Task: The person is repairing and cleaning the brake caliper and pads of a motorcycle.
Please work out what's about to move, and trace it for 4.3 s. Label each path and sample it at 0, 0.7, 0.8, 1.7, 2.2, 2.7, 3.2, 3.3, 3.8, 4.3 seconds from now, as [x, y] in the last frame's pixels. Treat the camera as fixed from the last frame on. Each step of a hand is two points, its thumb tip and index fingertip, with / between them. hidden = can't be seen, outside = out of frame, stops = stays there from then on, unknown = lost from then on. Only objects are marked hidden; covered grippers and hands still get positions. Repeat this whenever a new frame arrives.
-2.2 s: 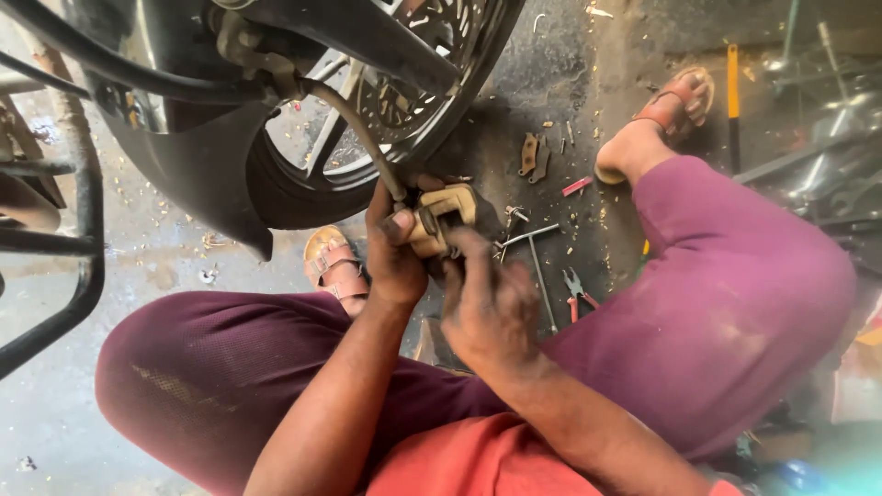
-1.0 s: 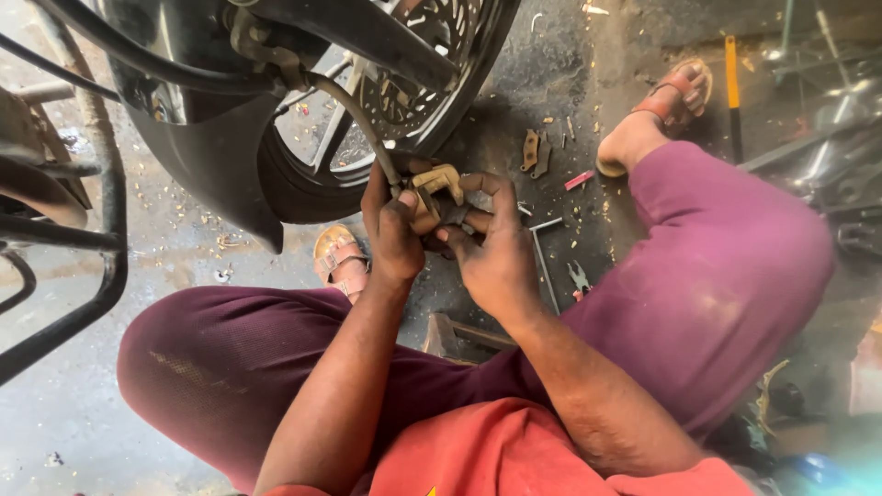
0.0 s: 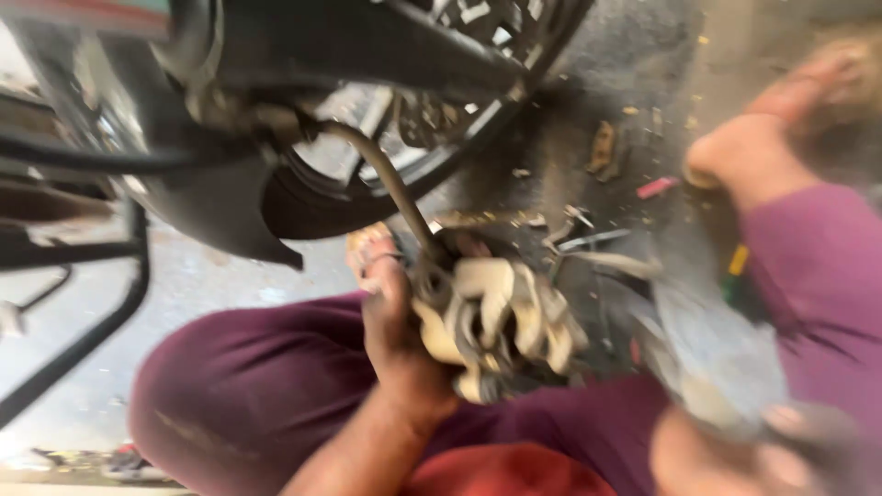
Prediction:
gold brake caliper: [493, 324] [501, 320] [499, 324] [491, 342] [482, 357] [480, 372] [481, 367] [476, 369] [482, 363] [493, 366]
grey cleaning rag: [703, 344] [564, 402] [523, 404] [464, 447] [457, 490] [495, 462] outside outside [454, 463] outside
left hand: [383, 273]/[469, 246] [422, 317]/[480, 272] [428, 324]/[480, 273] [457, 355]/[476, 285] [430, 370]/[470, 315] [394, 369]/[465, 334] [399, 367]/[466, 329] [399, 366]/[465, 328] [399, 365]/[461, 322] [441, 375]/[480, 312]
right hand: [677, 403]/[667, 386] [515, 416]/[513, 340] [491, 419]/[498, 329] [468, 417]/[490, 320] [459, 484]/[461, 396] [502, 442]/[482, 385] [475, 473]/[472, 358] [477, 476]/[476, 365] [439, 460]/[465, 354] [470, 458]/[468, 348]

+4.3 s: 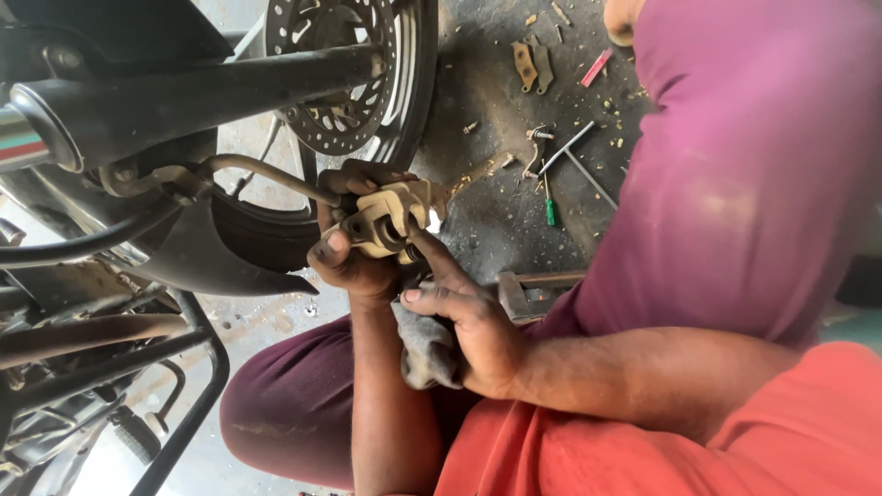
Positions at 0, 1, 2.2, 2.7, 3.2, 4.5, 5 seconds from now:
gold brake caliper: [393, 219] [385, 215] [357, 236] [314, 206] [345, 208] [374, 216] [367, 233]
grey cleaning rag: [427, 342] [508, 221] hidden hidden [535, 200] [438, 244] [436, 198]
left hand: [339, 233]/[363, 187] [303, 225]/[348, 185] [275, 228]/[327, 184] [243, 236]/[284, 178] [265, 228]/[318, 179] [286, 250]/[326, 197] [279, 247]/[319, 218]
right hand: [408, 292]/[392, 228] [434, 263]/[409, 218] unknown

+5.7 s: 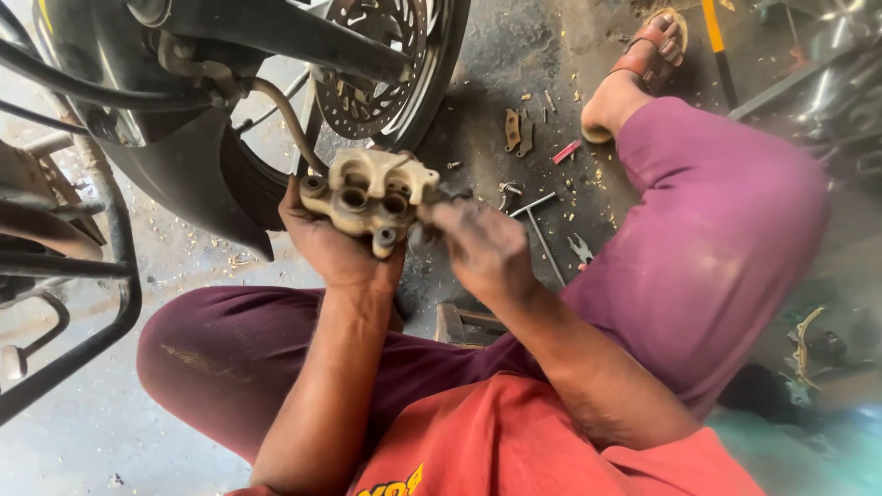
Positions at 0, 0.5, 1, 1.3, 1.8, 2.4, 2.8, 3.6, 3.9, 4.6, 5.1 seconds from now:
gold brake caliper: [369, 196] [372, 186] [371, 192] [356, 182] [366, 206] [362, 209] [363, 198] [361, 200] [370, 195] [366, 199] [359, 209]
grey cleaning rag: [438, 214] [456, 144] [441, 168] [419, 142] [412, 189] [407, 185] [414, 164] [419, 176] [409, 164] [489, 217] [449, 294]
left hand: [291, 185]/[337, 157] [322, 176]/[351, 162] [314, 177]/[353, 163] [326, 159]/[354, 163] [316, 171]/[355, 161] [312, 165]/[348, 162] [312, 159]/[353, 151] [314, 157]/[354, 158] [313, 161]/[356, 148] [301, 156]/[355, 159] [307, 159]/[354, 158]
right hand: [451, 211]/[433, 198] [381, 270]/[387, 213] [391, 245]/[389, 202] [349, 205]/[319, 161] [326, 181]/[330, 167] [321, 184]/[327, 169] [345, 137]/[343, 122] [344, 183]/[334, 158] [333, 182]/[333, 157] [515, 231]/[499, 221] [327, 207]/[327, 184]

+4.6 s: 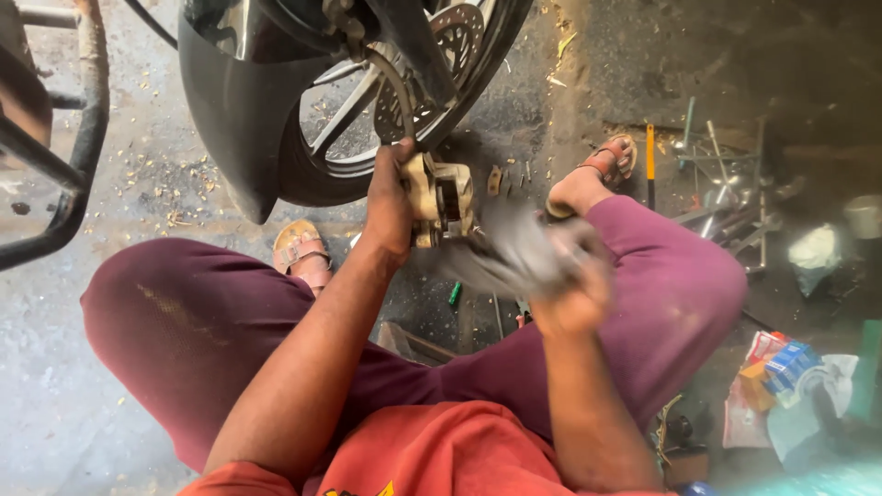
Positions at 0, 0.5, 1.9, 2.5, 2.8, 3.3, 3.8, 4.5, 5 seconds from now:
grey cleaning rag: [513, 251] [440, 319] stops
right hand: [583, 256]/[567, 246] [450, 187]/[458, 170] [439, 187]/[439, 159] [444, 181]/[444, 155] [441, 188]/[441, 164] [440, 184]/[442, 165] [438, 184]/[440, 163] [442, 246]/[443, 235] [529, 191]/[521, 183]

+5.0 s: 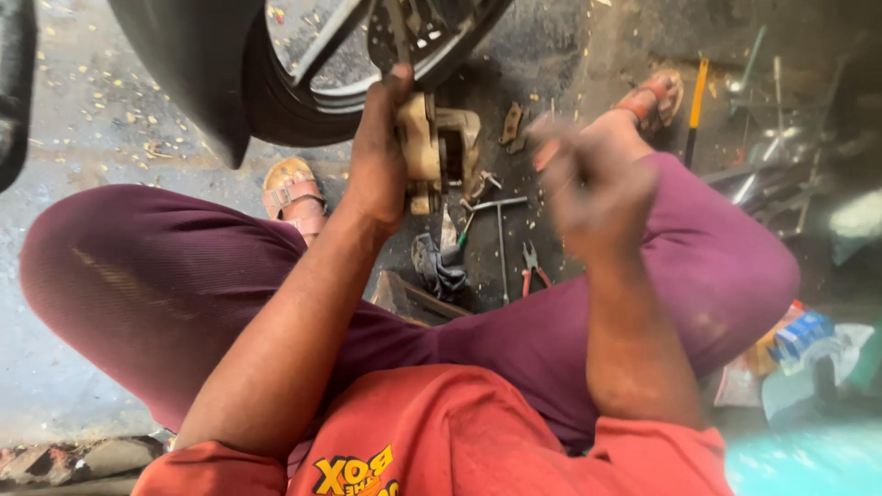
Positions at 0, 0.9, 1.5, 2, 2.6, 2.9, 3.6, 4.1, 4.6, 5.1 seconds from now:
gold brake caliper: [437, 152] [443, 148] [444, 143] [436, 130] [406, 71] [390, 82] stops
metal caliper bracket with pins: [482, 187] [478, 208] [552, 139] [544, 154] [527, 127] [524, 139] [489, 116] [492, 112] [490, 121] [480, 118]
left hand: [396, 72]/[452, 101] [425, 78]/[433, 99] [441, 74]/[437, 81] [483, 108]/[447, 93] [434, 86]/[379, 46] [487, 137]/[504, 119] [477, 159]/[471, 133] [475, 155]/[470, 127] [470, 147]/[481, 167] [468, 151]/[465, 133]
right hand: [553, 143]/[545, 131] [480, 212]/[495, 190] [568, 125]/[572, 100] [567, 104]/[573, 45] [574, 84]/[596, 37] [561, 100]/[575, 62] [512, 124]/[526, 114] [592, 86]/[558, 118] [553, 133]/[545, 84] [537, 154]/[525, 94]

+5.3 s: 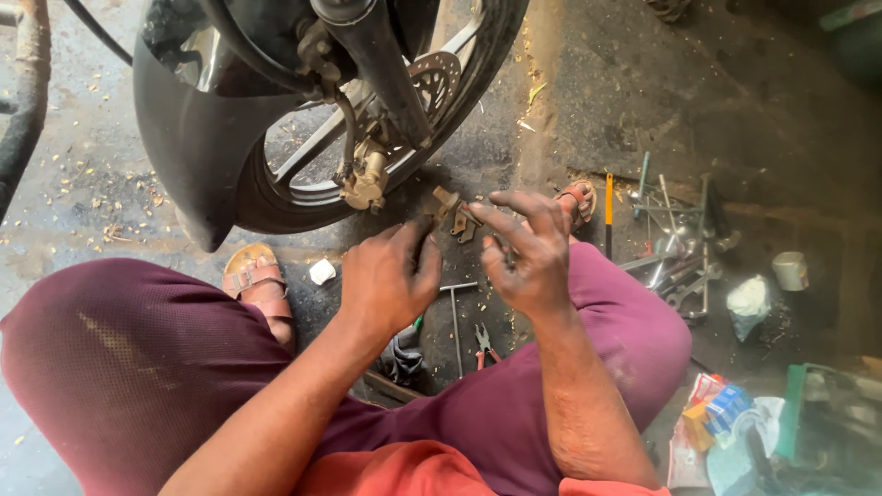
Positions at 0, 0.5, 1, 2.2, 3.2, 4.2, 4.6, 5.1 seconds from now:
metal caliper bracket with pins: [438, 215] [444, 216] [449, 216] [456, 251] [454, 237] [422, 219] stops
left hand: [431, 244]/[429, 222] [435, 250]/[430, 218] [435, 248]/[435, 219] [444, 256]/[465, 256] [437, 251]/[456, 247] [412, 235]/[405, 241] stops
right hand: [491, 240]/[480, 208] [492, 254]/[472, 224] [510, 248]/[495, 212] [513, 282]/[492, 206] [461, 286]/[484, 197] [461, 252]/[454, 222] [466, 250]/[464, 223] [464, 253]/[468, 218]

